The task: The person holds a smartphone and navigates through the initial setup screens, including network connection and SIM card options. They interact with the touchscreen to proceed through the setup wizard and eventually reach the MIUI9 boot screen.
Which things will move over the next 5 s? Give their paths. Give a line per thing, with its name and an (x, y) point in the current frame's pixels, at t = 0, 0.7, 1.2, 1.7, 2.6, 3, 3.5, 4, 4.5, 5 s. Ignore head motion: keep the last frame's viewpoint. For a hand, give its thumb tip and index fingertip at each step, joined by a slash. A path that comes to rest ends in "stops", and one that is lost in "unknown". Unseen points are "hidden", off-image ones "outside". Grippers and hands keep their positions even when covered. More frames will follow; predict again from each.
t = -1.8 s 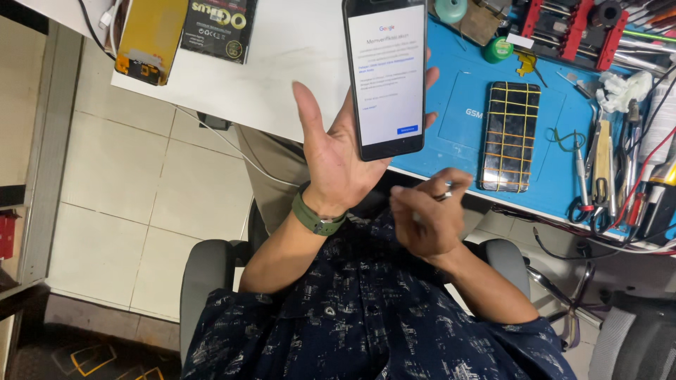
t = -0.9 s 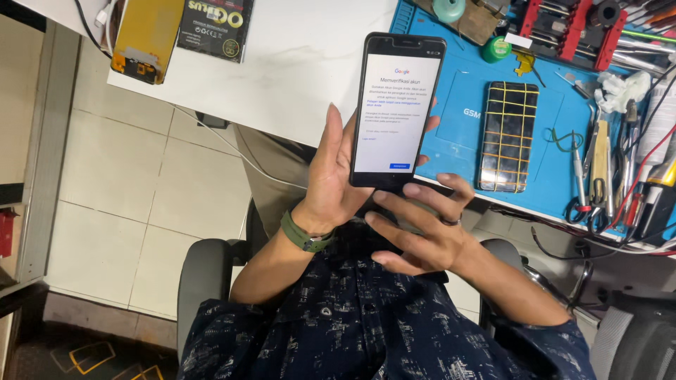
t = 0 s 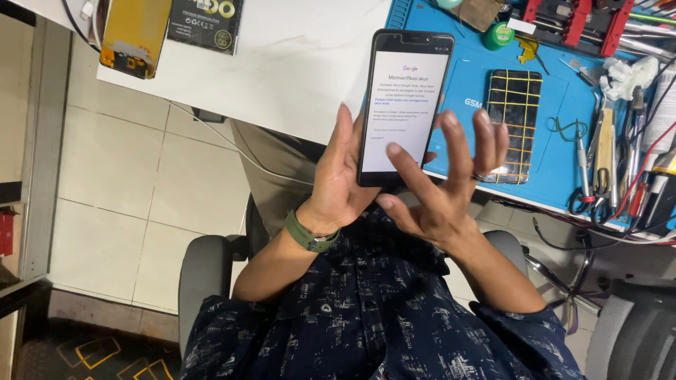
black smartphone with lit screen: (405, 109) (404, 107) (403, 100) (395, 85) (399, 93) (392, 90) (397, 94) stops
left hand: (342, 116)/(416, 100) (359, 115)/(417, 92) (356, 111)/(411, 88) (354, 95)/(407, 69) (356, 103)/(412, 76) (349, 100)/(409, 77) (351, 104)/(415, 83) stops
right hand: (386, 208)/(391, 156) (442, 185)/(449, 147) (448, 178)/(461, 144) (422, 213)/(413, 204) (353, 172)/(373, 136) (399, 225)/(393, 200) (405, 209)/(408, 179) (414, 208)/(416, 176) (407, 213)/(409, 177) (413, 216)/(414, 179)

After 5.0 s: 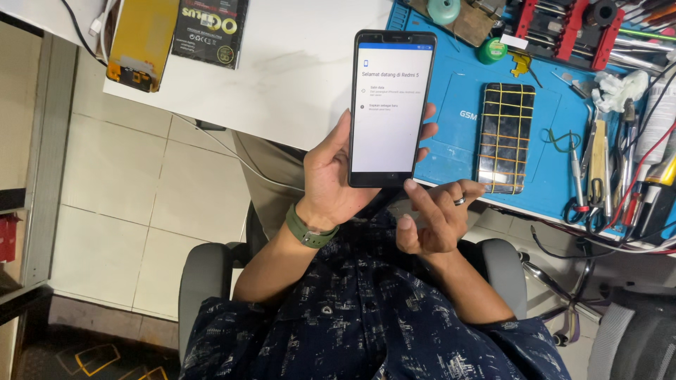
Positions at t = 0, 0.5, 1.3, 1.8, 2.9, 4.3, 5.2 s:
black smartphone with lit screen: (391, 109) (391, 110) (391, 112) (390, 113) (393, 113) (399, 120) (397, 118)
left hand: (348, 119)/(407, 95) (349, 119)/(411, 99) (349, 120)/(411, 101) (347, 122)/(408, 100) (349, 123)/(411, 103) (356, 129)/(414, 115) (351, 125)/(416, 108)
right hand: (409, 225)/(410, 189) (413, 221)/(417, 187) (404, 228)/(403, 189) (404, 230)/(397, 192) (403, 218)/(411, 168) (417, 194)/(417, 150) (424, 218)/(412, 179)

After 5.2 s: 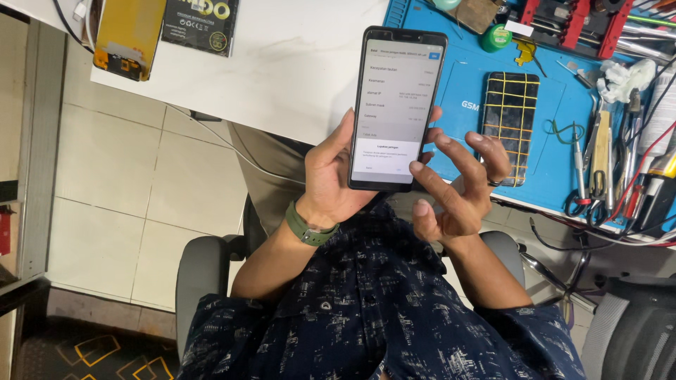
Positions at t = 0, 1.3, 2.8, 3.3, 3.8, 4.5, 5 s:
right hand: (424, 213)/(412, 173) (431, 217)/(423, 173) (424, 218)/(416, 176) (422, 216)/(415, 174) (430, 217)/(422, 175) (422, 222)/(418, 180) (438, 221)/(439, 181)

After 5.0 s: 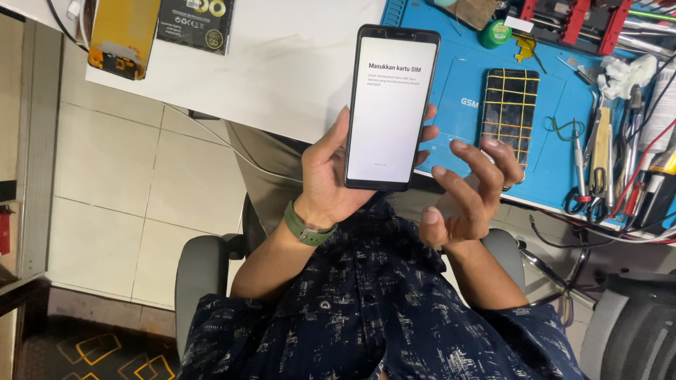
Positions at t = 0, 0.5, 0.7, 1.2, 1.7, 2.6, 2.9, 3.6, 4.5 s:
right hand: (437, 219)/(438, 179) (414, 219)/(416, 174) (401, 203)/(417, 140) (431, 191)/(441, 141) (429, 192)/(437, 145) (415, 220)/(400, 180) (413, 218)/(400, 179) (416, 214)/(414, 168) (415, 209)/(419, 161)

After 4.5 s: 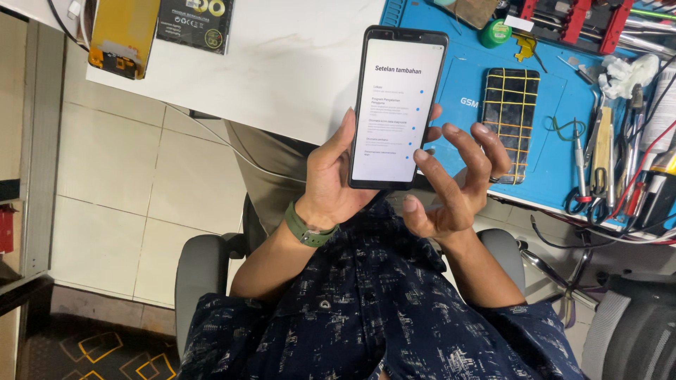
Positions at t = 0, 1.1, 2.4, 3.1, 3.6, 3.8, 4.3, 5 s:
right hand: (413, 209)/(418, 161) (417, 225)/(407, 182) (416, 218)/(417, 171) (393, 220)/(398, 175) (392, 219)/(396, 177) (386, 217)/(390, 174) (392, 201)/(410, 151) (420, 194)/(428, 160)

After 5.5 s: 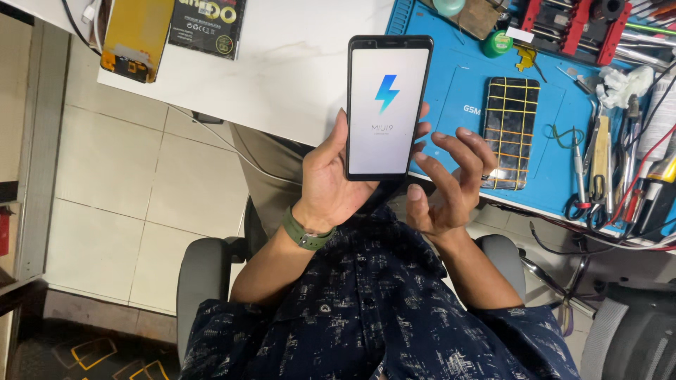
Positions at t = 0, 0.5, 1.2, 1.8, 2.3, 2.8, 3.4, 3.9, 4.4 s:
black smartphone with lit screen: (388, 108) (349, 77) (333, 92) (347, 138) (238, 80) (237, 48) (257, 14) (261, 20) (224, 34)
white USB cable: (238, 152) (238, 152) (227, 157) (227, 185) (154, 169) (270, 16) outside outside (262, 15)
left hand: (342, 119)/(404, 98) (303, 97)/(366, 61) (282, 97)/(358, 67) (304, 140)/(380, 102) (178, 97)/(270, 34) (193, 57)/(256, 10) (212, 24)/outside (219, 32)/outside (182, 51)/(248, 8)
right hand: (421, 195)/(421, 164) (339, 189)/(348, 199) (337, 205)/(331, 201) (389, 159)/(379, 159) outside outside outside outside outside

